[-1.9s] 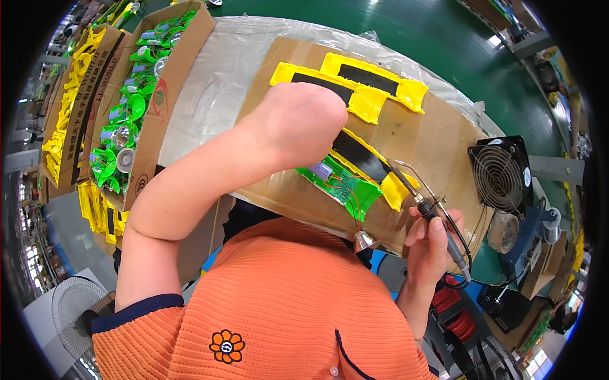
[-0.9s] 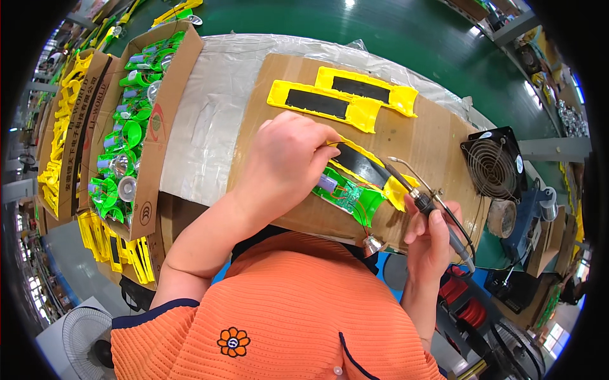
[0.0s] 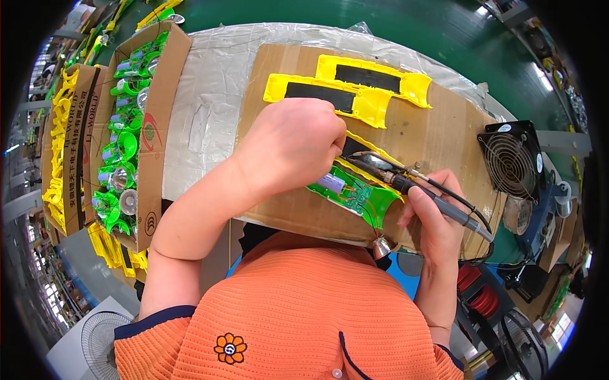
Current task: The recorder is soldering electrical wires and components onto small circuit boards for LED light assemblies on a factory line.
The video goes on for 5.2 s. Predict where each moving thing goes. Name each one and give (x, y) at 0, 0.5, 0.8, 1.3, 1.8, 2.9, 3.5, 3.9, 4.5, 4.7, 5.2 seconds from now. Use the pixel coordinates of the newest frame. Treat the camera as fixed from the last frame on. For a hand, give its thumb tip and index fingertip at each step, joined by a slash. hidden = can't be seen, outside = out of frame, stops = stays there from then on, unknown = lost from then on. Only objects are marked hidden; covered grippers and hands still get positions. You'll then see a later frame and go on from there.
soldering iron with gray handle: (404, 184) (401, 183) (416, 189) (512, 262) (487, 247) (448, 223) (413, 188) (400, 181) (394, 179) (394, 178) (407, 182)
left hand: (332, 144)/(329, 143) (325, 142)/(324, 142) (327, 142)/(325, 143) (318, 140)/(312, 140) (322, 148)/(318, 148) (333, 158)/(331, 154) (322, 153)/(319, 154) (320, 146)/(314, 150) stops
right hand: (414, 189)/(420, 187) (409, 187)/(418, 187) (425, 194)/(431, 192) (511, 270)/(508, 269) (494, 257)/(488, 257) (460, 234)/(459, 226) (424, 196)/(434, 191) (411, 187)/(417, 183) (403, 182)/(413, 181) (404, 181)/(413, 181) (419, 184)/(425, 182)

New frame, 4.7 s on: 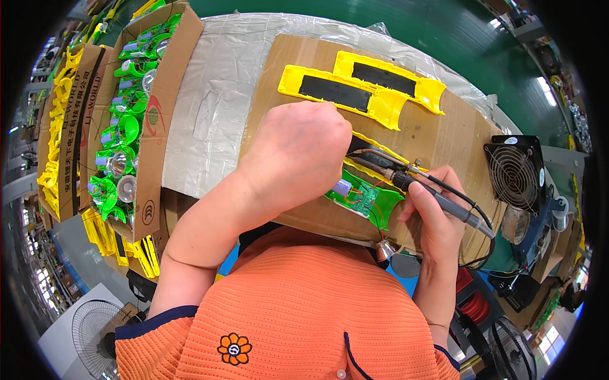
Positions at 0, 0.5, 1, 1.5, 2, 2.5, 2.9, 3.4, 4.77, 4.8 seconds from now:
soldering iron with gray handle: (403, 180) (416, 185) (451, 206) (512, 270) (499, 261) (456, 226) (436, 211) (435, 200) (421, 241) (420, 241)
green housing with circuit board: (354, 194) (354, 194) (354, 194) (354, 194) (354, 194) (354, 194) (342, 191) (349, 202) (370, 212) (370, 212)
left hand: (334, 141)/(325, 145) (332, 141)/(325, 143) (331, 141)/(326, 143) (320, 138)/(317, 136) (328, 138)/(323, 138) (333, 144)/(324, 140) (301, 139)/(285, 131) (314, 167)/(322, 158) (346, 202)/(351, 199) (345, 201)/(350, 198)
right hand: (414, 185)/(422, 184) (427, 188)/(433, 187) (461, 213)/(463, 210) (511, 279)/(508, 278) (502, 274)/(497, 273) (447, 247)/(464, 230) (375, 248)/(435, 223) (397, 226)/(433, 216) (432, 247)/(437, 241) (431, 246)/(436, 240)

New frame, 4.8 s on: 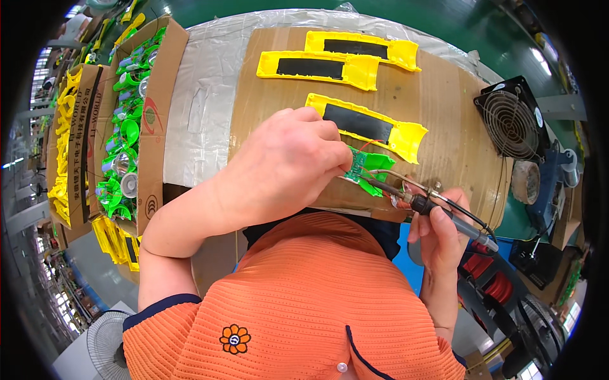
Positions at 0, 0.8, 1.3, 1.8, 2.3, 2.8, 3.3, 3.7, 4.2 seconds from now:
soldering iron with gray handle: (422, 204) (412, 204) (412, 206) (463, 171) (468, 166) (470, 171) (468, 169) (471, 156) (477, 161)
yellow shell with black panel: (363, 124) (363, 124) (363, 124) (363, 124) (370, 142) (321, 5) outside stops
green housing with circuit board: (350, 165) (350, 165) (350, 165) (350, 165) (350, 165) (318, 17) outside stops
left hand: (333, 168)/(337, 164) (336, 167)/(337, 163) (337, 166)/(335, 162) (338, 160)/(340, 155) (319, 140)/(337, 117) (291, 38)/outside (338, 68)/(338, 24) (313, 99)/(303, 42) (104, 202)/(108, 179)
right hand: (435, 207)/(440, 202) (422, 208)/(430, 202) (420, 212)/(429, 204) (473, 177)/(471, 170) (478, 177)/(476, 172) (477, 181)/(478, 179) (477, 178)/(476, 177) (486, 160)/(471, 174) (487, 167)/(479, 175)

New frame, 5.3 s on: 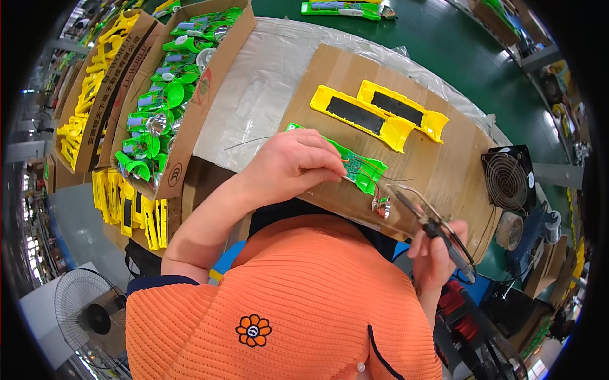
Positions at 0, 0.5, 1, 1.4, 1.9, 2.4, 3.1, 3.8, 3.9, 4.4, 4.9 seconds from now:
soldering iron with gray handle: (433, 229) (411, 198) (400, 196) (399, 194) (422, 198) (454, 199) (451, 183) (431, 191) (428, 191) (420, 188) (424, 189)
yellow shell with black panel: (360, 117) (360, 117) (360, 117) (360, 117) (360, 117) (360, 117) (384, 142) (390, 172) stops
left hand: (335, 179)/(341, 169) (336, 170)/(339, 164) (338, 167)/(338, 161) (338, 167)/(339, 161) (338, 166)/(339, 162) (335, 149)/(339, 138) (381, 167)/(389, 162) (365, 143)/(367, 143) (365, 145)/(366, 145) (363, 146)/(362, 148) (361, 145)/(359, 149)
right hand: (437, 238)/(444, 230) (420, 199)/(424, 196) (409, 197)/(417, 196) (406, 196)/(414, 195) (431, 200)/(433, 198) (464, 203)/(461, 199) (458, 190)/(459, 185) (442, 193)/(442, 191) (439, 194)/(440, 191) (428, 193)/(431, 190) (431, 193)/(434, 190)

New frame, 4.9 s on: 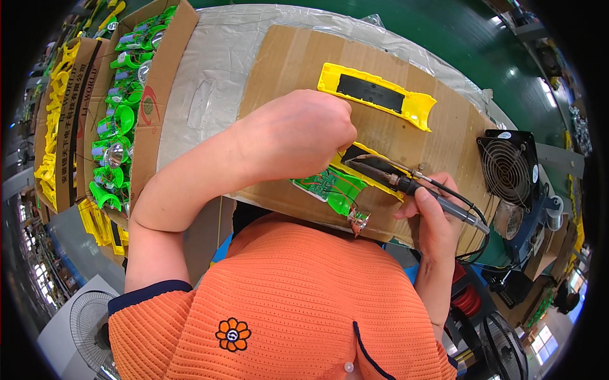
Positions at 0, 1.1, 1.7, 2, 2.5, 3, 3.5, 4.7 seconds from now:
soldering iron with gray handle: (409, 186) (437, 203) (430, 200) (448, 209) (431, 207) (427, 208) (437, 213) (453, 204)
yellow shell with black panel: (367, 167) (367, 167) (373, 156) (359, 134) stops
left hand: (331, 142)/(329, 145) (335, 175)/(331, 171) (358, 174)/(361, 169) (366, 173)/(363, 168) (368, 168)/(360, 167) (367, 166)/(362, 165) (367, 168)/(360, 166) (371, 168)/(346, 160)
right hand: (418, 190)/(421, 186) (446, 211)/(445, 204) (444, 206)/(438, 200) (463, 216)/(462, 208) (434, 216)/(445, 208) (430, 216)/(441, 211) (441, 222)/(451, 215) (463, 215)/(464, 204)

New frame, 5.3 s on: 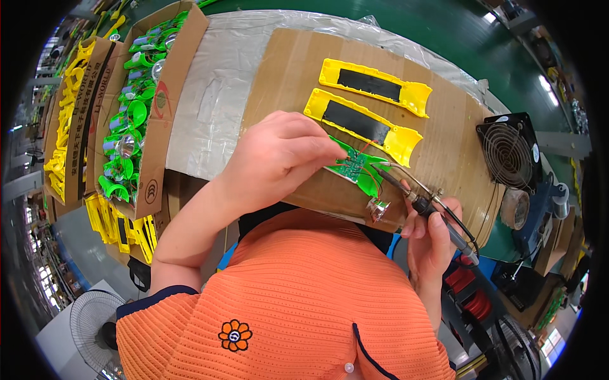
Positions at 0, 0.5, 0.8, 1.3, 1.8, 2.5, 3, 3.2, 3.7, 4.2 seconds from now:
soldering iron with gray handle: (423, 207) (412, 208) (406, 207) (406, 206) (457, 191) (463, 193) (467, 188) (466, 183) (467, 183) (469, 193)
yellow shell with black panel: (361, 123) (361, 123) (361, 123) (361, 123) (372, 130) (332, 4) outside stops
green housing with circuit board: (346, 162) (346, 162) (346, 162) (346, 162) (346, 162) (340, 18) outside stops
green housing with circuit board: hidden hidden hidden hidden hidden hidden hidden (118, 185) (96, 166) (344, 145)
left hand: (323, 158)/(334, 148) (330, 168)/(334, 162) (330, 165)/(332, 160) (328, 164)/(331, 159) (339, 124)/(360, 112) (307, 27)/outside (151, 61)/(150, 56) (101, 182)/(107, 170) (100, 177)/(98, 157) (339, 142)/(339, 134)
right hand: (434, 216)/(438, 206) (421, 212)/(427, 208) (413, 211)/(421, 208) (416, 210)/(421, 207) (466, 200)/(465, 198) (471, 202)/(471, 199) (476, 196)/(468, 205) (477, 189)/(465, 197) (477, 189)/(465, 209) (480, 200)/(467, 214)

